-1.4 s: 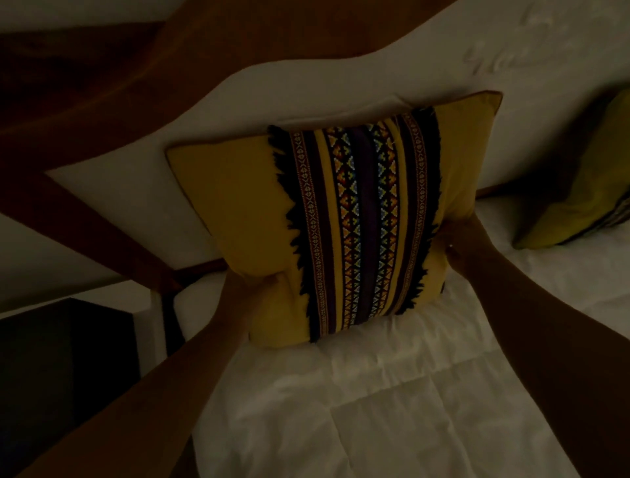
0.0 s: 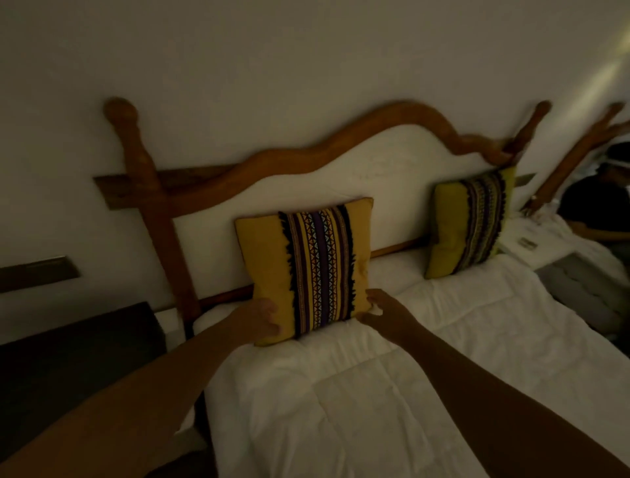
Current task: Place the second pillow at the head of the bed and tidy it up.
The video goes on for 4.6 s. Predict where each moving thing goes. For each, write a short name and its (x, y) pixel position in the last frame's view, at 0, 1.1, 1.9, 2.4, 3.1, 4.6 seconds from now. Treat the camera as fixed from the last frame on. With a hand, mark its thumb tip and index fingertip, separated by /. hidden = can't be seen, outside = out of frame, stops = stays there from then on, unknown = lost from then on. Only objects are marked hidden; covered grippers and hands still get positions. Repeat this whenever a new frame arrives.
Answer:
yellow pillow with patterned stripe: (309, 270) (309, 270) (309, 270) (309, 270) (312, 261) (268, 276)
left hand: (281, 330)/(275, 311) (261, 406)/(256, 355) (260, 316)/(253, 303) (271, 289)/(253, 266) (273, 289)/(257, 280) (227, 302)/(217, 302)
right hand: (355, 314)/(364, 293) (364, 405)/(373, 367) (348, 311)/(362, 292) (350, 274)/(364, 271) (351, 257)/(362, 247) (314, 271)/(328, 265)

